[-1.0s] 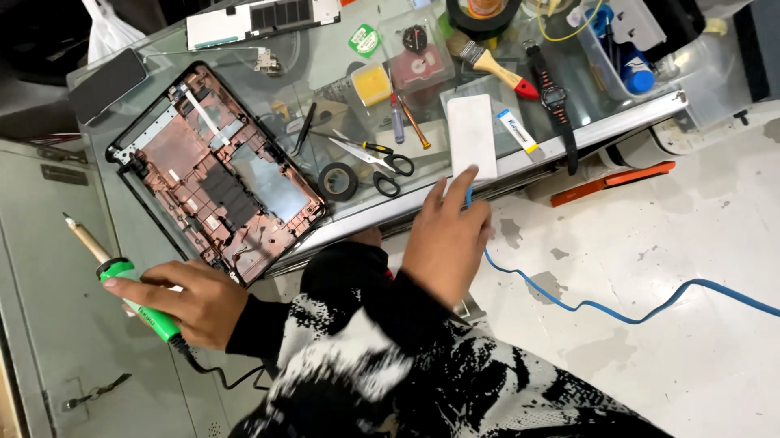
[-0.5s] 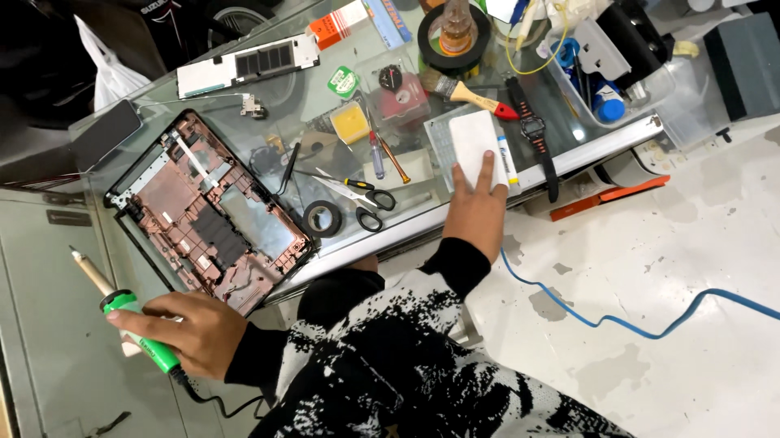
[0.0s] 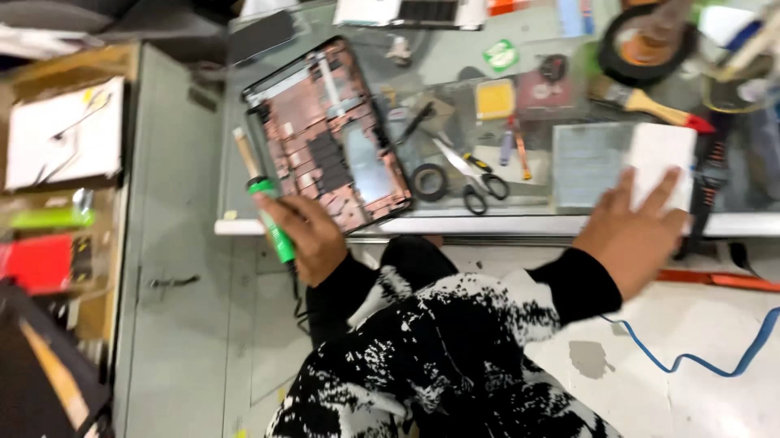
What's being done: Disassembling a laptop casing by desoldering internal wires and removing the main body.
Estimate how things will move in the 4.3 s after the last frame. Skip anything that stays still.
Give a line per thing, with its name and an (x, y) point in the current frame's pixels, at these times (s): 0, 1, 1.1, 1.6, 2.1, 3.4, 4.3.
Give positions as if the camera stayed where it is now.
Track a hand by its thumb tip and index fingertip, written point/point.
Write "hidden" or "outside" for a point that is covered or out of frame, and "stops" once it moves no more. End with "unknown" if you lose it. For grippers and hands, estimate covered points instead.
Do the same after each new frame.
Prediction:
green soldering iron: (264, 198) (294, 204) (292, 201) (306, 197) (318, 185) (260, 247) (244, 262)
white power bank with blue cable: (659, 167) hidden hidden (611, 180) (611, 180) hidden hidden
copper-lined laptop bottom casing: (327, 140) (327, 140) (327, 140) (327, 140) (327, 140) (273, 132) (46, 184)
left hand: (668, 237)/(678, 221) (246, 254)/(240, 249) (247, 229)/(240, 223) (390, 117)/(392, 106) (399, 121)/(388, 100) (239, 204)/(218, 197) (35, 226)/(28, 239)
right hand: (281, 217)/(263, 197) (288, 226)/(302, 195) (288, 219)/(299, 194) (294, 219)/(304, 200) (308, 209)/(316, 188) (259, 269)/(268, 241) (245, 275)/(248, 258)

